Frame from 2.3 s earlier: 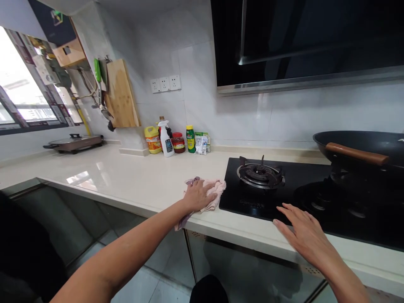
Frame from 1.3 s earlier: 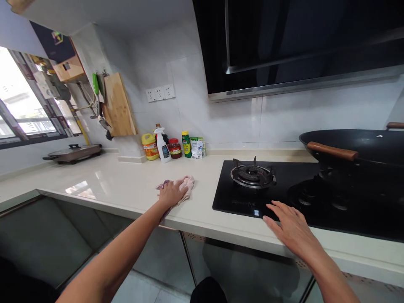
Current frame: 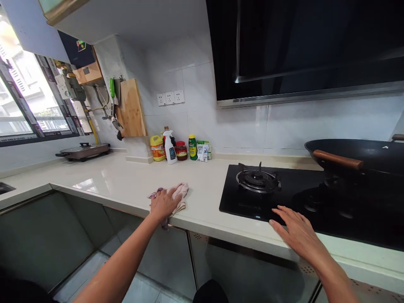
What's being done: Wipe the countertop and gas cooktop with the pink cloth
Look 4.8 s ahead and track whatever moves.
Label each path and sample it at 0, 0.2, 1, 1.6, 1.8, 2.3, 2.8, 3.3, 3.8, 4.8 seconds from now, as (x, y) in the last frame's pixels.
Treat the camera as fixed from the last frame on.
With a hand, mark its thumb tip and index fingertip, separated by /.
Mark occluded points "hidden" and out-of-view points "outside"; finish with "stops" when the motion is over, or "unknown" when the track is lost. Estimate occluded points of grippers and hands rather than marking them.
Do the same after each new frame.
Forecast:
pink cloth with purple band: (171, 199) (171, 200) (208, 218) (216, 222) (241, 228) (223, 226) (228, 228) (235, 230) (194, 219) (235, 229)
left hand: (180, 196)/(178, 186) (180, 196)/(177, 187) (219, 221)/(217, 209) (229, 233)/(225, 216) (260, 253)/(250, 229) (228, 238)/(221, 225) unknown

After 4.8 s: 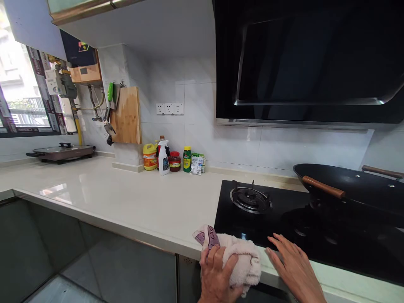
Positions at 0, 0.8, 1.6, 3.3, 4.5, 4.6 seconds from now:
pink cloth with purple band: (232, 255) hidden (238, 260) (254, 267) (299, 278) (282, 273)
right hand: (268, 252)/(267, 240) (268, 252)/(268, 241) (250, 263)/(245, 249) (246, 274)/(240, 249) (288, 287)/(281, 263) (278, 284)/(271, 261)

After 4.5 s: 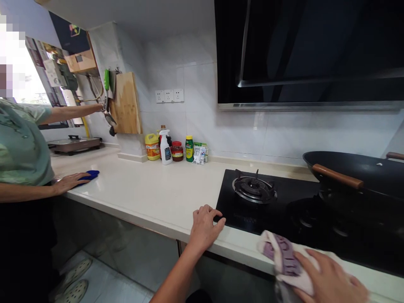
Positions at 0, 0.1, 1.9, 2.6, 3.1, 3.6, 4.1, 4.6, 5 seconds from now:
pink cloth with purple band: (300, 268) (282, 262) (345, 262) (234, 224) (217, 196) (220, 224) (288, 249) (232, 241) (253, 249)
left hand: (222, 219)/(222, 217) (223, 219)/(222, 217) (222, 218)/(222, 218) (217, 211)/(219, 208) (217, 214)/(216, 202) (209, 208)/(209, 199) (211, 208)/(215, 205) (211, 207)/(215, 206) (212, 208)/(216, 210)
right hand: (287, 275)/(282, 252) (277, 272)/(271, 250) (340, 267)/(329, 254) (225, 227)/(219, 218) (207, 195)/(207, 193) (207, 220)/(204, 212) (285, 276)/(280, 252) (216, 255)/(218, 241) (253, 265)/(242, 253)

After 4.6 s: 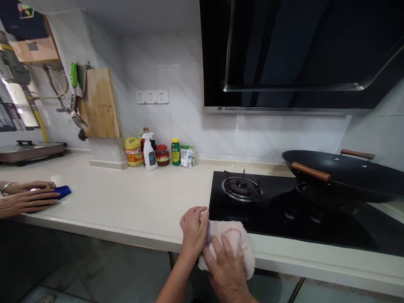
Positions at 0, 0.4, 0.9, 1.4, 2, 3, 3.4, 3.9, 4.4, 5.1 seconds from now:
pink cloth with purple band: (227, 244) (248, 249) (339, 261) (242, 247) (225, 247) (217, 250) (170, 245) (193, 243) (201, 206) (202, 217)
left hand: (205, 213)/(208, 210) (206, 213)/(209, 214) (209, 213)/(212, 216) (210, 214)/(213, 216) (212, 225)/(213, 220) (218, 268)/(219, 236) (169, 249)/(173, 225) (201, 233)/(201, 217) (208, 195)/(203, 192) (217, 208)/(215, 197)
right hand: (213, 262)/(213, 247) (249, 265)/(238, 255) (350, 285)/(337, 262) (237, 266)/(227, 241) (248, 235)/(243, 224) (263, 229)/(259, 220) stops

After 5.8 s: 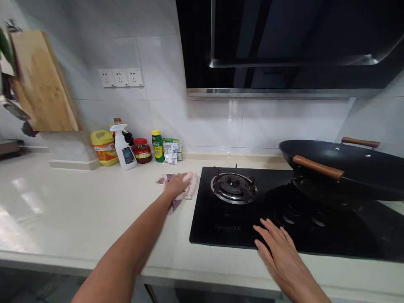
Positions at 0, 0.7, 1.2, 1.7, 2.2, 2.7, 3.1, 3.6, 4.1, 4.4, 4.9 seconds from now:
pink cloth with purple band: (179, 186) (160, 224) (166, 231) (180, 206) (172, 239) (181, 200) (148, 203) (98, 234) (168, 254) (176, 261) (119, 262)
left hand: (190, 181)/(188, 175) (170, 218)/(174, 201) (181, 222)/(183, 206) (193, 198)/(193, 188) (186, 232)/(190, 212) (191, 194)/(191, 184) (158, 196)/(159, 187) (116, 220)/(117, 208) (179, 246)/(183, 223) (182, 259)/(189, 232) (125, 252)/(133, 234)

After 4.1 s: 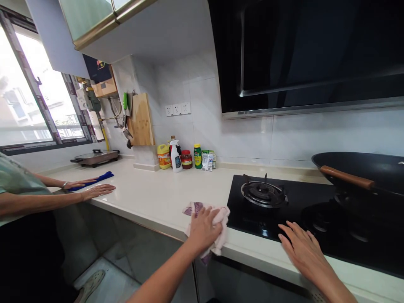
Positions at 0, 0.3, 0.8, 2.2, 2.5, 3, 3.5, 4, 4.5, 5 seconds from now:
pink cloth with purple band: (208, 226) (214, 231) (180, 223) (195, 233) (197, 233) (239, 249) (193, 232) (174, 225) (220, 243) (241, 246)
left hand: (216, 223)/(218, 209) (219, 230)/(223, 214) (183, 218)/(187, 209) (195, 241)/(198, 227) (201, 244)/(202, 229) (251, 266)/(246, 246) (191, 245)/(195, 228) (176, 235)/(177, 221) (227, 262)/(228, 239) (245, 267)/(246, 247)

